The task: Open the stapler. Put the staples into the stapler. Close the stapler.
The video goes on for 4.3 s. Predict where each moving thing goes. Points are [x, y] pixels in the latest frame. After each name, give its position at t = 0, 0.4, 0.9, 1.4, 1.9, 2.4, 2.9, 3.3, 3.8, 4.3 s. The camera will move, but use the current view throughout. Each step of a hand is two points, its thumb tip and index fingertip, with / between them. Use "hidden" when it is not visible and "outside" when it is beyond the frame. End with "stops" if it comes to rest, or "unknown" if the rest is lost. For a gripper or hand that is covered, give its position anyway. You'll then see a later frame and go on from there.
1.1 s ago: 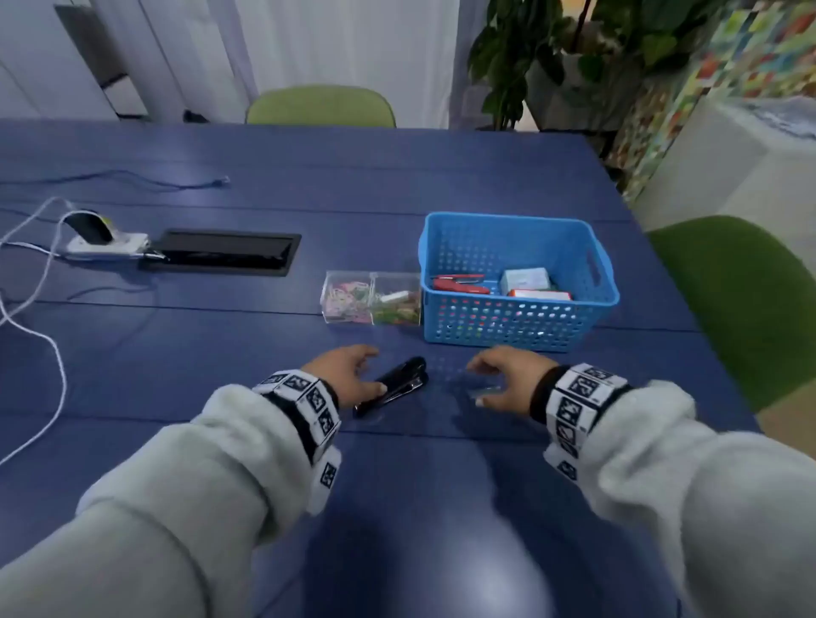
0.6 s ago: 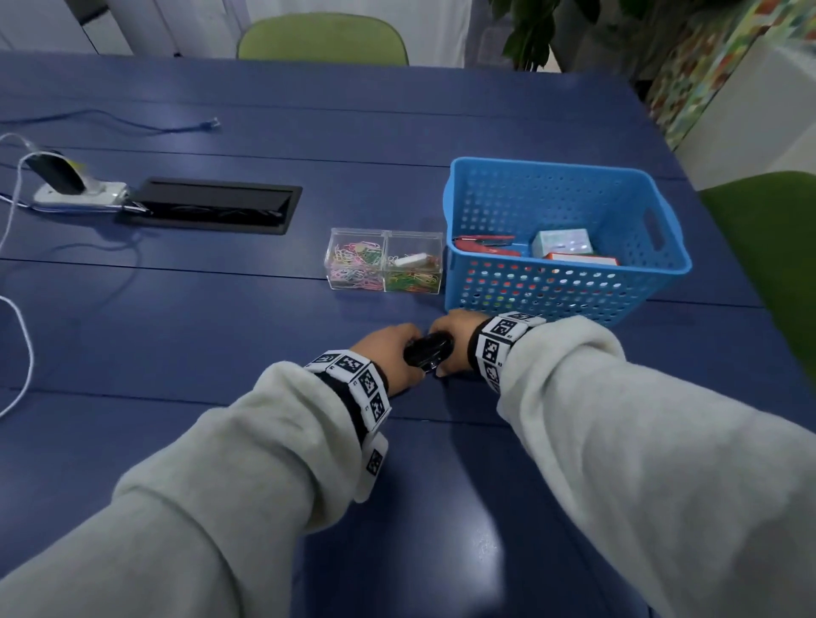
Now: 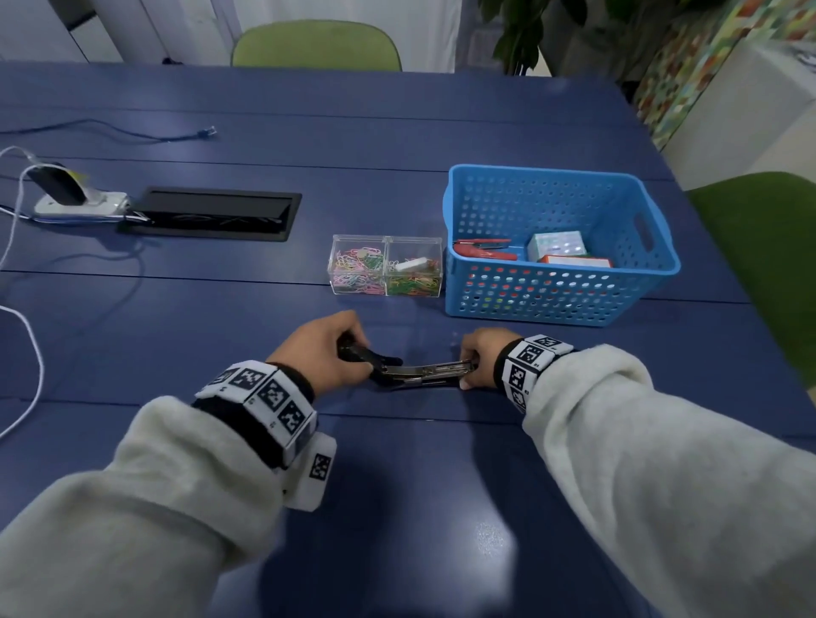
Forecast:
black stapler: [408, 371] [409, 375] [432, 379] [432, 380] [422, 381] [422, 377] [398, 374] [407, 366] [452, 355] [455, 367]
silver strip of staples: hidden hidden [514, 373] [484, 356] [444, 372] [441, 373] [443, 373] [446, 365] hidden hidden
left hand: [368, 367]/[363, 353] [355, 386]/[388, 349] [394, 384]/[434, 358] [391, 383]/[431, 360] [389, 382]/[432, 361] [391, 385]/[416, 345] [341, 391]/[346, 365] [364, 366]/[366, 339] [452, 374]/[451, 341] [447, 389]/[452, 346]
right hand: [459, 386]/[466, 366] [460, 385]/[467, 365] [528, 391]/[519, 360] [499, 368]/[497, 363] [455, 377]/[451, 371] [455, 375]/[452, 377] [459, 383]/[456, 369] [460, 374]/[459, 362] [462, 371]/[456, 338] [464, 347]/[468, 356]

